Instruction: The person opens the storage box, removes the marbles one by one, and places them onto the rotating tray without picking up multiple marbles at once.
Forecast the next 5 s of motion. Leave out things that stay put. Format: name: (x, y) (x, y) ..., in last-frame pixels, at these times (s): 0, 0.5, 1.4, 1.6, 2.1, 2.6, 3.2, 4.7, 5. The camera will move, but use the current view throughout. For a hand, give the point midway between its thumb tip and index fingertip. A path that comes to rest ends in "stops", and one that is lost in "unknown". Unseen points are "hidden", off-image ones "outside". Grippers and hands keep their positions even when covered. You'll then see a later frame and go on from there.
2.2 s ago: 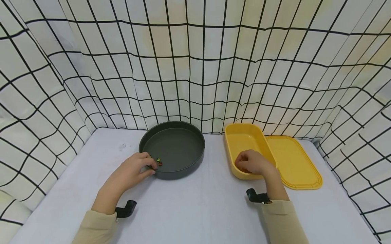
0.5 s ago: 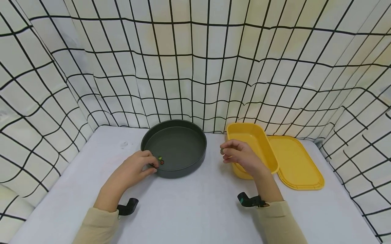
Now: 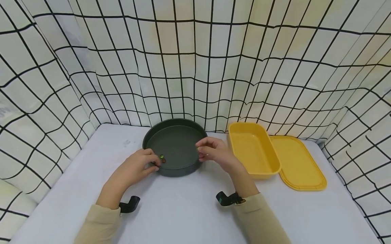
small green glass marble: (198, 149) (177, 147) (167, 157) (164, 159) (164, 159) (164, 159) (164, 159) hidden hidden
right hand: (190, 148) (170, 146) (166, 150) (165, 149) (171, 145) (206, 143) (237, 141) (236, 167) (235, 169)

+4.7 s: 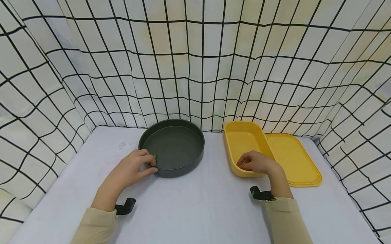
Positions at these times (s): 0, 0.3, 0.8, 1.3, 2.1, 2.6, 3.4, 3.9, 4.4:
small glass marble: hidden hidden hidden hidden hidden (230, 150) (227, 151) (224, 152) (222, 152)
right hand: (232, 166) (232, 168) (230, 166) (231, 168) (225, 150) (222, 150) (219, 151) (216, 152) (214, 152)

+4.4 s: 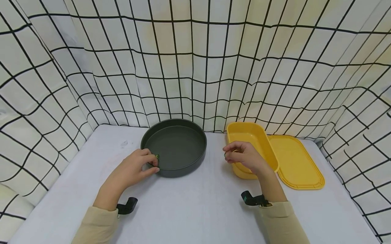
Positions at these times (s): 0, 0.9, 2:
small glass marble: (225, 153) (197, 153) (176, 155)
right hand: (217, 153) (189, 151) (169, 154)

